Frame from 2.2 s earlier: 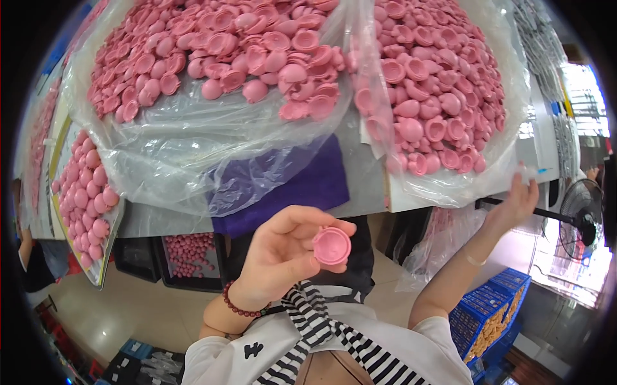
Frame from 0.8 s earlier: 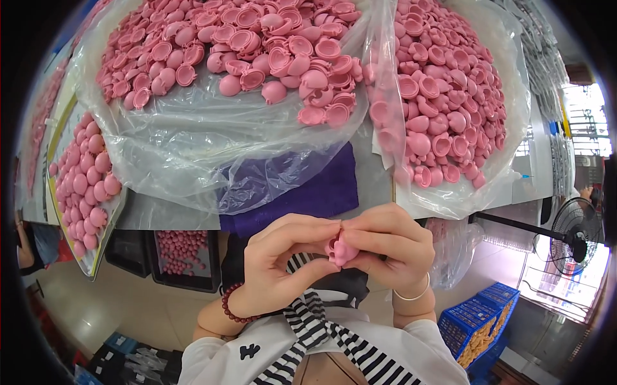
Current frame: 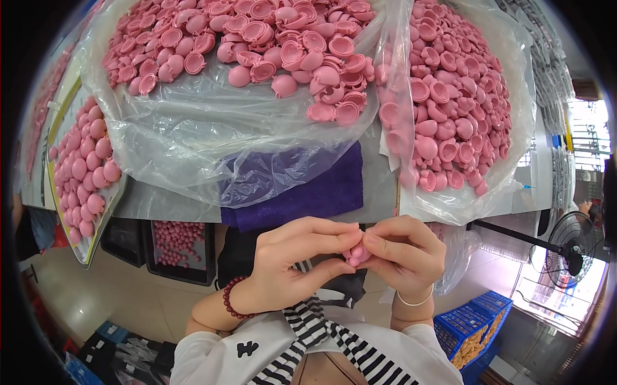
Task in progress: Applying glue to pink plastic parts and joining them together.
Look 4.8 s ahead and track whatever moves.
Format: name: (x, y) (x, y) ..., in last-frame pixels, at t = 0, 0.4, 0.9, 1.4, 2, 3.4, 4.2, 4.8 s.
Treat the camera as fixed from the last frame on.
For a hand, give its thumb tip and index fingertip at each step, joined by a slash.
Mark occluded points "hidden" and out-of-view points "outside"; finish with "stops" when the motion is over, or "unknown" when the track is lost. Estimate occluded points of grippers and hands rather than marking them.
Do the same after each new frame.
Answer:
pink plastic half shell: (354, 254) (350, 253) (358, 277) (251, 288) (202, 287) hidden hidden hidden
pink plastic half shell: (362, 252) (356, 252) (362, 277) (253, 287) (204, 283) hidden hidden hidden
left hand: (345, 267)/(352, 237) (358, 275)/(361, 225) (360, 297)/(366, 259) (223, 302)/(260, 274) (215, 276)/(191, 272) (76, 137)/(72, 121) (76, 111)/(78, 96) (65, 140)/(67, 116)
right hand: (356, 257)/(365, 237) (365, 273)/(381, 227) (360, 305)/(349, 246) (395, 248)/(381, 211) (367, 254)/(364, 234) (381, 246)/(380, 237) (373, 248)/(370, 242) (513, 209)/(521, 210)

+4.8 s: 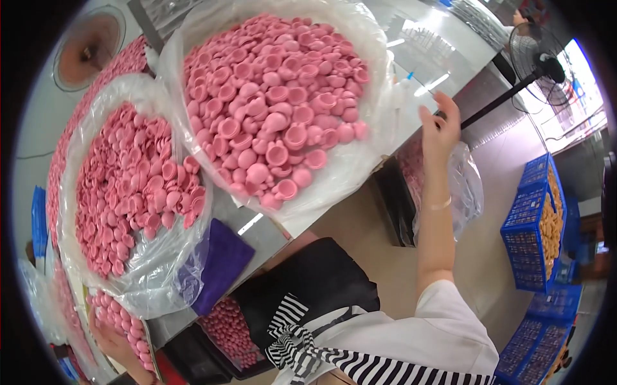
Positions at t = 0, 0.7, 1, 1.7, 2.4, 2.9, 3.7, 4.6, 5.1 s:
white glue bottle with blue nozzle: (399, 85) (390, 217) (363, 214) (360, 219) (363, 217) (365, 217) hidden (365, 216) (365, 216)
green and orange lighter: hidden (397, 78) (401, 119) (401, 199) (392, 202) (385, 208) stops
left hand: (101, 321)/(93, 309) (389, 227)/(389, 226) (360, 220)/(352, 221) (361, 222)/(356, 221) (365, 220)/(358, 223) (365, 221)/(362, 217) unknown
right hand: (423, 107)/(434, 97) (423, 107)/(417, 103) (389, 78)/(392, 77) (394, 198)/(395, 199) (395, 194)/(385, 203) (391, 197)/(383, 214) stops

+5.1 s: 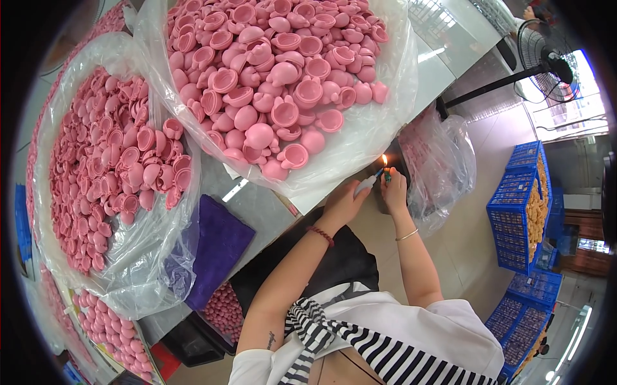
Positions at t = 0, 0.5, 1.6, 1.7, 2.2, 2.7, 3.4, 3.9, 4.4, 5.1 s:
green and orange lighter: (388, 175) (388, 176) (387, 177) (387, 177) (386, 178) (386, 177) (470, 96) (427, 69) stops
right hand: (394, 167)/(384, 185) (394, 167)/(385, 185) (393, 168)/(384, 185) (393, 168)/(385, 186) (392, 169)/(385, 184) (391, 169)/(385, 184) (465, 97)/(460, 92) (440, 69)/(446, 54) (389, 216)/(388, 201) (364, 231)/(366, 229)

